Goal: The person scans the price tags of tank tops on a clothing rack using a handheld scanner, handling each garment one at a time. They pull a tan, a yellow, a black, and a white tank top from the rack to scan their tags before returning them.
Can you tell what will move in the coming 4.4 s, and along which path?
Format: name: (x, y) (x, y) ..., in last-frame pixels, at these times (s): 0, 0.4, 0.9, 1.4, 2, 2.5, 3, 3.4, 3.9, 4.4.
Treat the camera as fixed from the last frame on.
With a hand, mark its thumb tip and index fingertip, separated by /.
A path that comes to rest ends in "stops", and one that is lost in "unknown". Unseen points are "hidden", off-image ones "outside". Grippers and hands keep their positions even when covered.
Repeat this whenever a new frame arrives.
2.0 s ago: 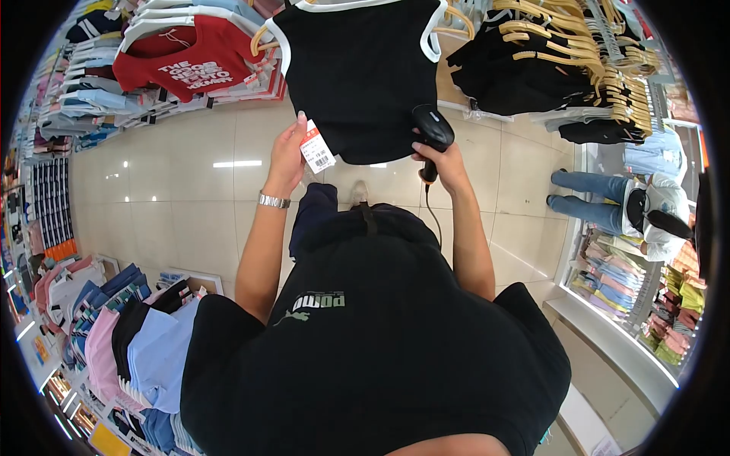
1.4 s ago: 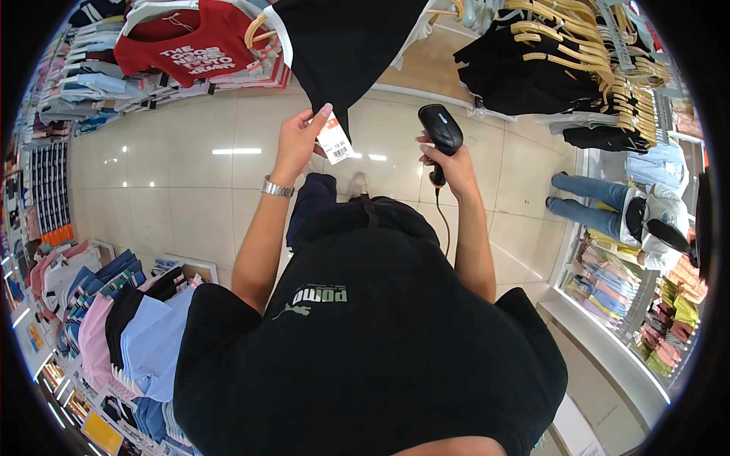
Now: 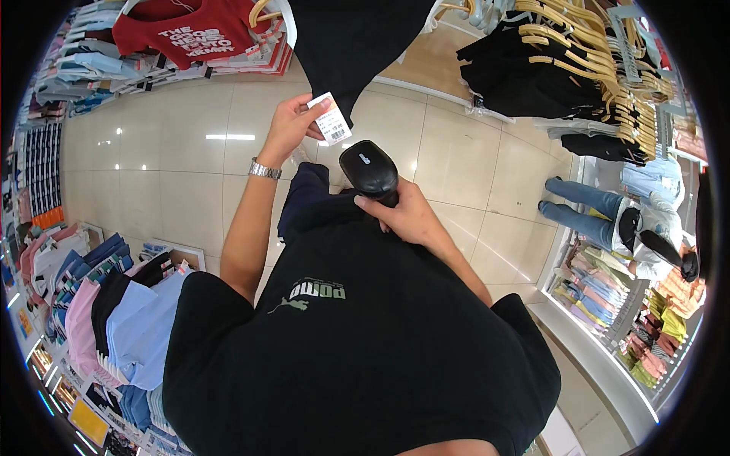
black handheld barcode scanner: (371, 172) (367, 168) (364, 167) (366, 162) (393, 93) (396, 30) (422, 31) (459, 50) (443, 95) (421, 62)
black white-trimmed tank top on wooden hanger: (351, 43) (351, 44) (350, 44) (350, 36) (350, 20) outside outside (392, 25) (371, 65) (324, 71)
left hand: (327, 101)/(329, 105) (328, 102)/(330, 105) (327, 102)/(330, 105) (327, 100)/(330, 103) (312, 87)/(307, 79) outside outside (399, 42)/(423, 39) (360, 98)/(373, 77) (327, 60)/(341, 37)
right hand: (360, 201)/(370, 194) (355, 196)/(365, 192) (355, 193)/(365, 193) (355, 188)/(365, 188) (364, 114)/(369, 101) (359, 36)/(371, 24) (386, 24)/(403, 19) (417, 47)/(448, 35) (420, 115)/(423, 87) (407, 88)/(394, 68)

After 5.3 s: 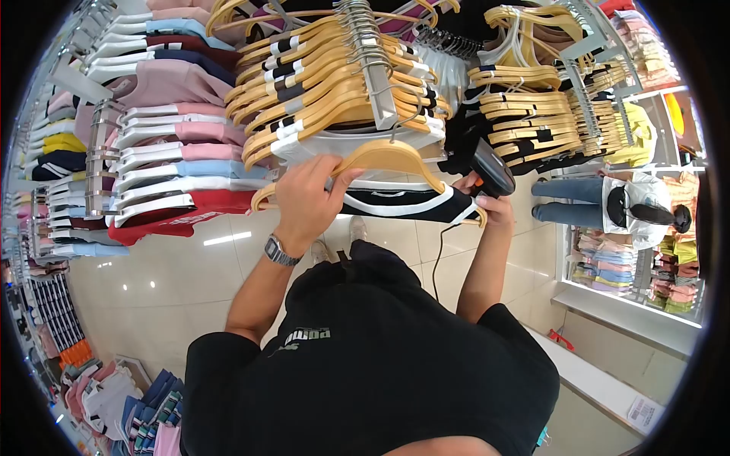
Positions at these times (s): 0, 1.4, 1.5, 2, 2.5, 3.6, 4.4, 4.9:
black handheld barcode scanner: (492, 171) (448, 131) (440, 133) (466, 137) (533, 180) (567, 261) (571, 295) (540, 253)
black white-trimmed tank top on wooden hanger: (386, 196) (368, 170) (365, 172) (361, 182) (358, 178) (360, 171) (362, 174) (355, 171)
white flower-motif tank top on wooden hanger: (348, 139) (348, 139) (352, 140) (377, 144) (450, 163) (477, 230) (502, 263) (433, 267)
left hand: (359, 173)/(341, 167) (331, 143)/(321, 159) (330, 143)/(319, 159) (327, 146)/(315, 162) (321, 139)/(312, 155) (328, 155)/(320, 154) (318, 169)/(312, 163) (370, 267)/(363, 250)
right hand: (480, 205)/(470, 179) (434, 151)/(443, 134) (429, 155)/(438, 136) (447, 157)/(458, 140) (510, 193)/(520, 184) (541, 264)/(552, 259) (546, 297)/(559, 292) (511, 270)/(522, 256)

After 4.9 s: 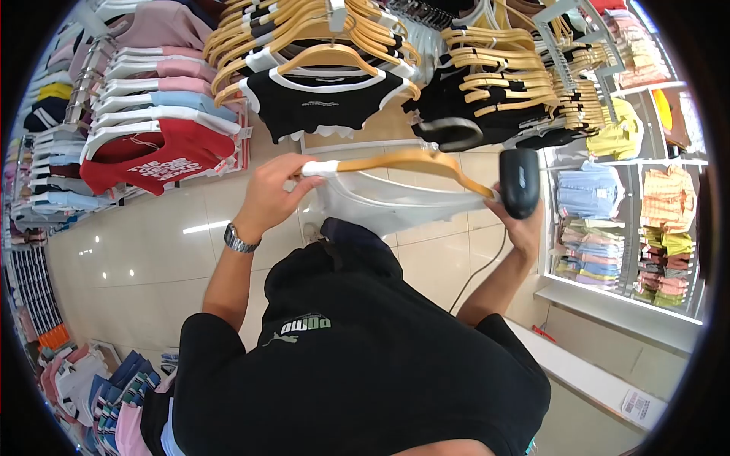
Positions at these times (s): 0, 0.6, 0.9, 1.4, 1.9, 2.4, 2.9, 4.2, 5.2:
black handheld barcode scanner: (519, 182) (452, 98) (447, 104) (447, 130) (425, 154) (437, 176) (416, 219) (428, 251) (422, 241)
white flower-motif tank top on wooden hanger: (397, 196) (325, 126) (328, 135) (325, 160) (320, 166) (331, 195) (332, 212) (350, 230) (345, 223)
left hand: (321, 180)/(315, 161) (253, 135)/(245, 126) (254, 144)/(249, 134) (201, 138)/(249, 129) (298, 176)/(304, 171) (321, 179)/(323, 169) (321, 203)/(324, 191) (297, 250)/(292, 232) (303, 257)/(303, 245)
right hand: (487, 202)/(499, 187) (431, 132)/(440, 118) (426, 137)/(433, 121) (446, 146)/(433, 128) (447, 138)/(418, 127) (441, 166)/(432, 164) (416, 230)/(400, 212) (427, 269)/(407, 243) (418, 262)/(404, 238)

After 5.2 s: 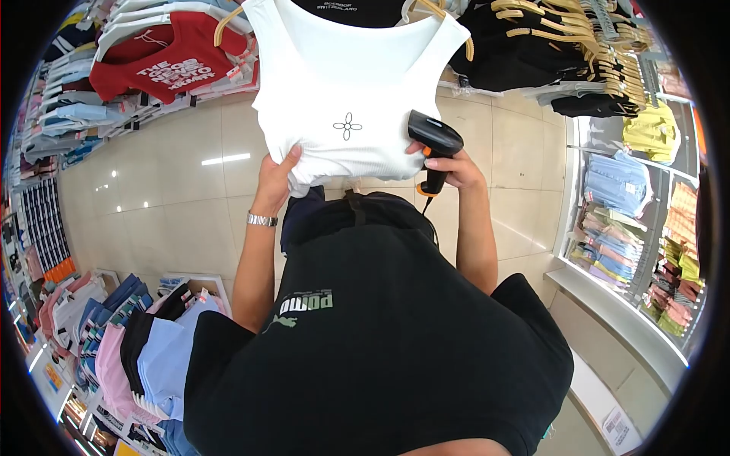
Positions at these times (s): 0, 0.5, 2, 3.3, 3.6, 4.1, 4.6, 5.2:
black handheld barcode scanner: (436, 142) (442, 136) (430, 173) (432, 176) (447, 167) (457, 155) (455, 150) (461, 153)
white flower-motif tank top on wooden hanger: (346, 103) (350, 106) (350, 122) (358, 119) (358, 114) (353, 105) (355, 103) (359, 103)
left hand: (297, 146)/(301, 138) (293, 145)/(305, 137) (307, 175)/(313, 160) (281, 170)/(292, 160) (276, 167)/(288, 158) (277, 161)/(287, 154) (266, 160)/(276, 154) (257, 164)/(268, 158)
right hand: (429, 166)/(416, 137) (435, 147)/(421, 122) (434, 197)/(409, 168) (442, 195)/(413, 174) (456, 182)/(428, 155) (464, 165)/(444, 140) (462, 159)/(444, 135) (467, 160)/(452, 137)

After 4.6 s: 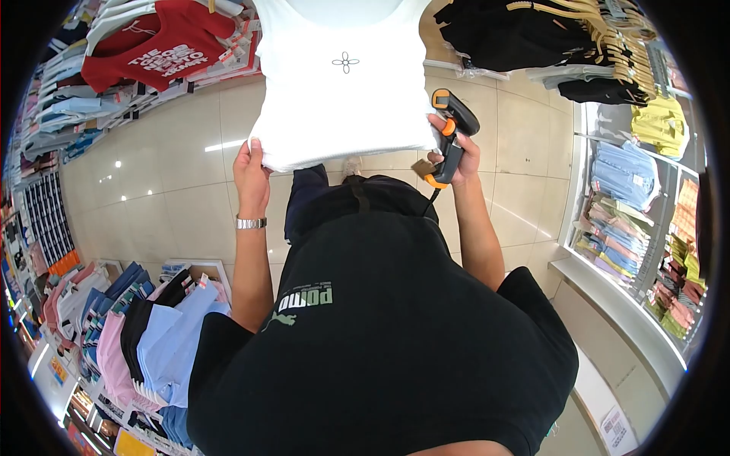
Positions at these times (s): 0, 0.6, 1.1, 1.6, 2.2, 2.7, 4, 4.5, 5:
black handheld barcode scanner: (454, 127) (461, 130) (455, 132) (454, 132) (403, 119) (430, 30) (464, 21) (507, 138) (524, 108)
white flower-motif tank top on wooden hanger: (344, 78) (349, 77) (347, 78) (348, 77) (349, 58) (333, 33) (349, 43) (455, 144) (388, 127)
left hand: (254, 140)/(265, 133) (245, 144)/(257, 137) (246, 145)/(252, 142) (254, 146)/(259, 139) (315, 143)/(332, 107) (330, 145)/(343, 112) (315, 130)/(322, 112) (411, 79)/(420, 43) (330, 95)/(312, 84)
right hand: (462, 136)/(442, 110) (467, 138)/(450, 113) (452, 142)/(441, 115) (450, 143)/(438, 117) (396, 137)/(402, 139) (411, 38)/(394, 14) (440, 51)/(434, 31) (501, 187)/(483, 165) (510, 141)/(496, 121)

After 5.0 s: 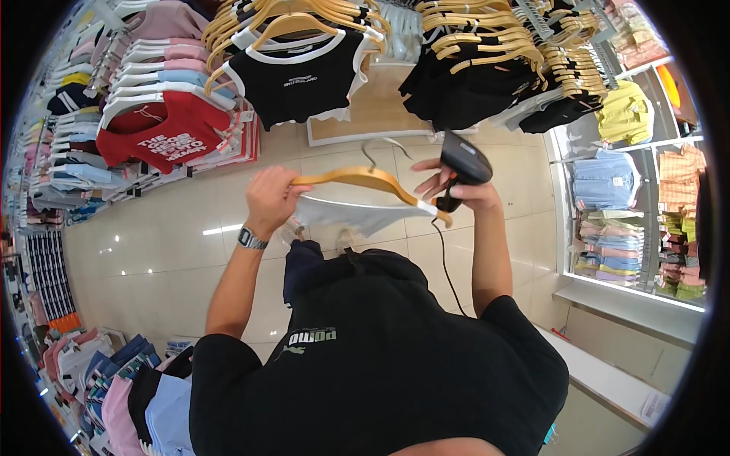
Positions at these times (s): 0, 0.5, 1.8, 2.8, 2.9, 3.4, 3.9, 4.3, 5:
black handheld barcode scanner: (464, 164) (447, 100) (414, 73) (393, 135) (392, 135) (382, 123) (375, 97) (374, 77) (389, 133)
white flower-motif tank top on wooden hanger: (359, 205) (307, 128) (291, 102) (313, 94) (312, 94) (322, 98) (307, 130) (289, 127) (311, 151)
left hand: (311, 185)/(297, 177) (246, 105)/(238, 105) (245, 75)/(235, 78) (284, 123)/(284, 117) (285, 113)/(284, 110) (308, 129)/(305, 121) (283, 150)/(292, 145) (261, 147)/(273, 143) (273, 178)/(285, 174)
right hand: (457, 195)/(444, 182) (434, 114)/(427, 99) (406, 76)/(400, 70) (383, 139)/(381, 133) (380, 142)/(378, 133) (368, 140)/(370, 122) (364, 117)/(363, 95) (362, 89)/(362, 62) (385, 157)/(375, 137)

